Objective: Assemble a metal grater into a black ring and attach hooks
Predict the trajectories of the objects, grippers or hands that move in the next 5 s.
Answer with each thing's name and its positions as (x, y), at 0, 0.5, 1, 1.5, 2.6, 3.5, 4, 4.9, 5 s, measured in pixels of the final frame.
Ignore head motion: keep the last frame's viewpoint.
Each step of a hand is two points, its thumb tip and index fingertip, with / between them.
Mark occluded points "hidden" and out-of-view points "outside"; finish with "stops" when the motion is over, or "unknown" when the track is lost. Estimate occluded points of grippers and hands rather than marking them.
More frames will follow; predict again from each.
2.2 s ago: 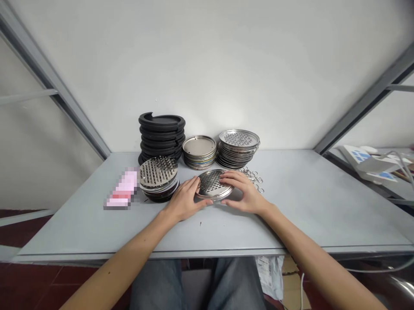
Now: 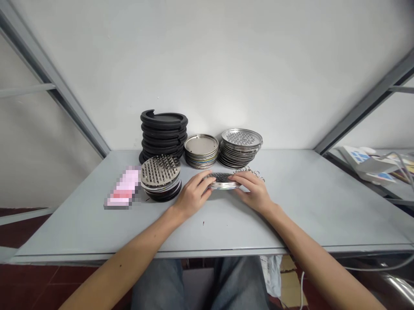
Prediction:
left hand: (210, 187)/(217, 179) (207, 186)/(213, 179) (204, 185)/(210, 174) (207, 187)/(214, 179) (215, 210)/(217, 184) (214, 197)/(212, 178) (215, 196)/(213, 177) (172, 123)/(171, 120) (172, 124)/(170, 123)
right hand: (235, 185)/(228, 179) (236, 185)/(232, 174) (235, 183)/(232, 177) (234, 186)/(227, 179) (229, 192)/(223, 183) (227, 192)/(222, 176) (228, 191)/(225, 176) (231, 186)/(228, 174) (231, 186)/(228, 174)

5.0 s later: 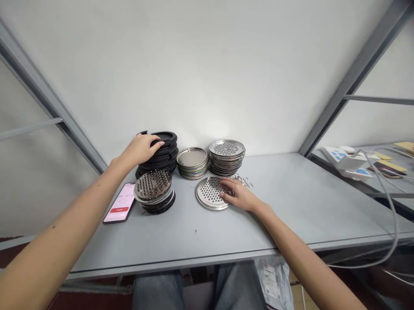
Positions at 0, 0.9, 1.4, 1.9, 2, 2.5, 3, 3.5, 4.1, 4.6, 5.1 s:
perforated metal grater disc: (214, 192) (214, 192) (214, 192) (229, 200) (230, 196) (234, 199) (235, 202) (238, 205) (237, 195) (224, 183) (214, 182)
black round ring holder: (161, 138) (156, 139) (140, 145) (208, 190) (206, 193) (195, 193) (192, 195) stops
left hand: (163, 143)/(162, 142) (158, 146)/(159, 142) (131, 155)/(138, 145) (200, 212)/(210, 202) (200, 213)/(208, 203) (196, 213)/(204, 204) (192, 217)/(198, 209) (197, 217)/(202, 206) (199, 218)/(204, 210) (211, 193)/(207, 175) (198, 192)/(203, 184)
right hand: (221, 194)/(219, 183) (221, 194)/(218, 183) (221, 194)/(218, 182) (221, 215)/(214, 195) (223, 215)/(217, 195) (229, 187)/(232, 193) (226, 196)/(225, 182) (227, 197)/(225, 186) (232, 183)/(235, 175) (230, 174)/(231, 171) (236, 173)/(219, 166)

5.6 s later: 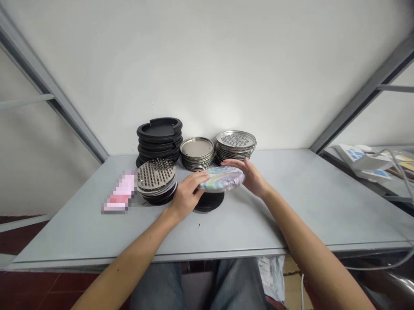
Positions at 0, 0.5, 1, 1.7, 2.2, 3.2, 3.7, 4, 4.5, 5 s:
perforated metal grater disc: (221, 178) (223, 182) (225, 186) (217, 191) (216, 191) (214, 190) (214, 190) (216, 183) (218, 174) (219, 175)
black round ring holder: (208, 199) (208, 199) (203, 193) (205, 199) (207, 200) (207, 200) (208, 199) (211, 190) (213, 181) (214, 181)
left hand: (205, 186)/(210, 178) (210, 188)/(201, 166) (216, 203)/(200, 174) (217, 217)/(203, 177) (213, 223)/(204, 177) (212, 218)/(198, 172) (212, 216)/(197, 170) (214, 200)/(208, 174) (203, 181)/(202, 174) (202, 182)/(202, 174)
right hand: (243, 158)/(224, 161) (234, 170)/(231, 170) (232, 173)/(233, 171) (225, 179)/(225, 177) (231, 207)/(221, 178) (230, 207)/(220, 175) (230, 207)/(220, 176) (231, 189)/(226, 175) (235, 178)/(230, 165) (237, 177)/(232, 173)

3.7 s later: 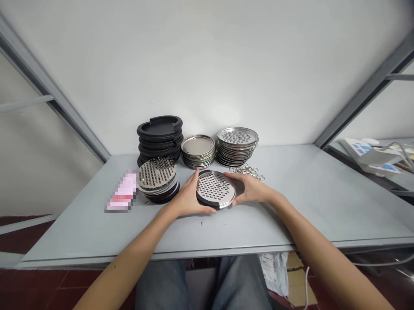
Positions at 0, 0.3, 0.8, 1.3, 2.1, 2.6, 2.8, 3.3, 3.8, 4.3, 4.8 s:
perforated metal grater disc: (216, 188) (218, 181) (220, 172) (221, 173) (224, 179) (214, 183) stops
black round ring holder: (210, 197) (213, 188) (214, 179) (215, 179) (214, 182) (210, 192) (210, 195) (209, 195) (209, 194) (208, 187) (206, 193)
left hand: (214, 214)/(199, 168) (216, 198)/(210, 172) (205, 179)/(204, 171) (204, 180)/(203, 172) (212, 190)/(211, 175) (214, 202)/(214, 187) (214, 209)/(214, 186) (215, 208)/(202, 170) (215, 208)/(209, 179) (222, 203)/(223, 181) (216, 203)/(215, 180)
right hand: (233, 204)/(222, 173) (234, 186)/(228, 172) (237, 175)/(231, 162) (239, 174)/(234, 170) (233, 186)/(228, 175) (232, 193)/(224, 185) (230, 193)/(223, 175) (230, 197)/(223, 172) (229, 191)/(223, 174) (238, 172)/(234, 171) (233, 177)/(230, 172)

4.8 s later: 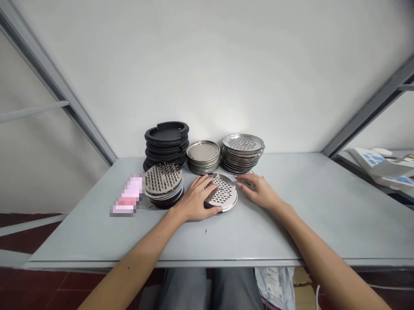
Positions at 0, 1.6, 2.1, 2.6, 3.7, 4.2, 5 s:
black round ring holder: (211, 200) (210, 200) (210, 200) (210, 200) (227, 194) (220, 200) (217, 193)
right hand: (238, 184)/(235, 180) (233, 189)/(231, 182) (233, 190)/(231, 182) (233, 189)/(230, 182) (235, 178)/(231, 176) (232, 186)/(230, 178) (245, 182)/(244, 178)

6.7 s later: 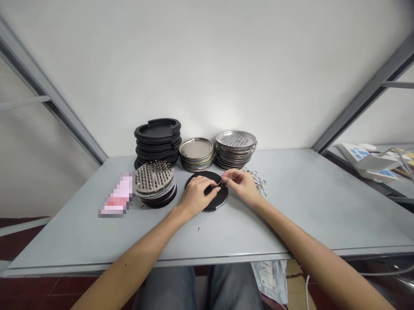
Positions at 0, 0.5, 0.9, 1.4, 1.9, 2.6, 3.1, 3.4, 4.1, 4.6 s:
small metal hook: (219, 183) (212, 179) (207, 176) (206, 174) (203, 173) (210, 178) (215, 185) (215, 185) (215, 188) (213, 185)
small metal hook: hidden hidden hidden (228, 179) (228, 175) (225, 179) (227, 178) (225, 181) (221, 184) (219, 184)
left hand: (219, 188)/(219, 187) (210, 182)/(213, 182) (207, 179)/(208, 178) (207, 177)/(209, 176) (207, 176)/(208, 177) (209, 179)/(210, 179) (215, 183)/(214, 183) stops
right hand: (222, 178)/(223, 179) (231, 176)/(228, 176) (231, 179)/(228, 177) (229, 181)/(229, 182) (232, 170)/(231, 174) (228, 178)/(225, 174) (226, 178)/(224, 177) (224, 182)/(222, 179) (222, 184)/(221, 181) (222, 183)/(219, 182)

